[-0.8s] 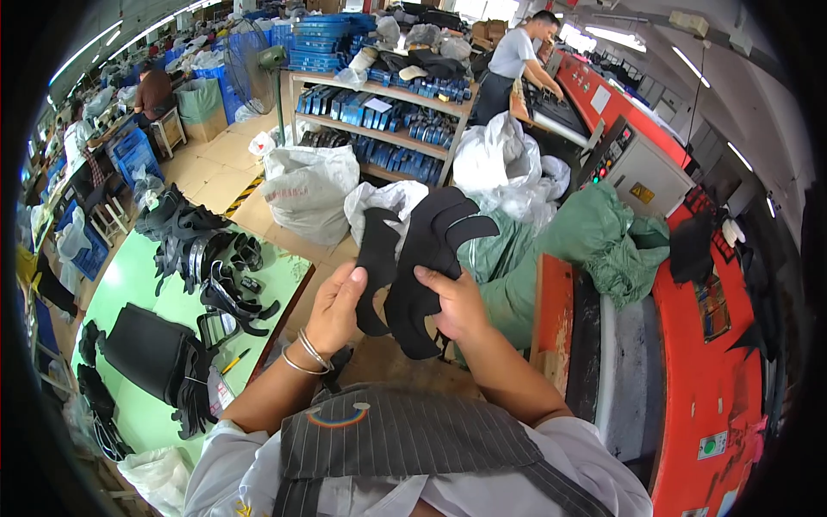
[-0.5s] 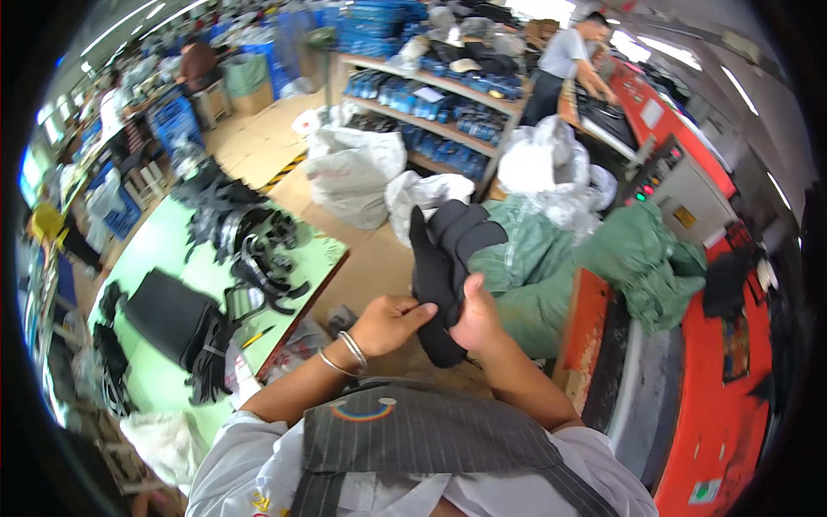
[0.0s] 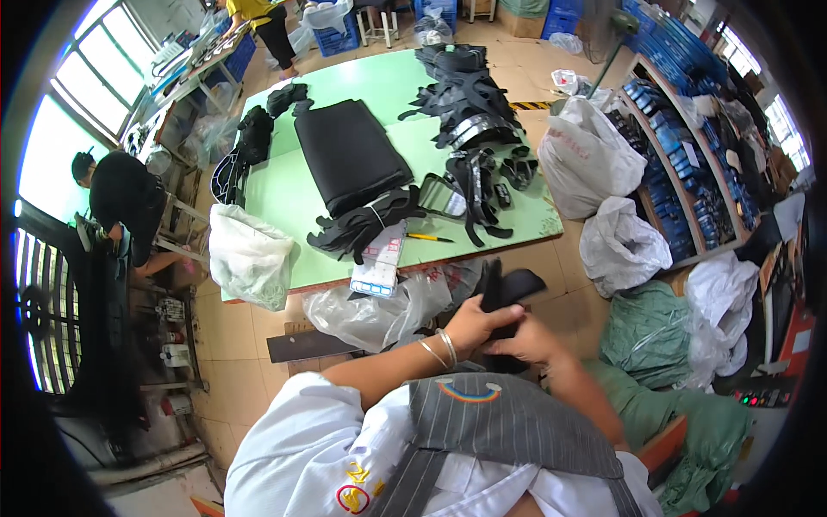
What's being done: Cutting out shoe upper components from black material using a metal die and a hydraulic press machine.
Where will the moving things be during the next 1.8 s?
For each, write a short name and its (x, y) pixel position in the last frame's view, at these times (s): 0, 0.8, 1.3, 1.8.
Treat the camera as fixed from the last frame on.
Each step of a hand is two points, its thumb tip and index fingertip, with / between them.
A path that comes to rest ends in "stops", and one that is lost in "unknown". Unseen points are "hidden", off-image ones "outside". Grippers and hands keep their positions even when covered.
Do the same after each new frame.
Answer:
stack of black cut shoe pieces: (504, 314) (331, 243) (381, 237) (389, 232)
left hand: (515, 308)/(517, 302) (329, 270)/(330, 255) (367, 241)/(372, 229) (374, 240)/(371, 231)
right hand: (484, 350)/(482, 322) (355, 200)/(359, 195) (388, 236)/(392, 233) (358, 248)/(365, 238)

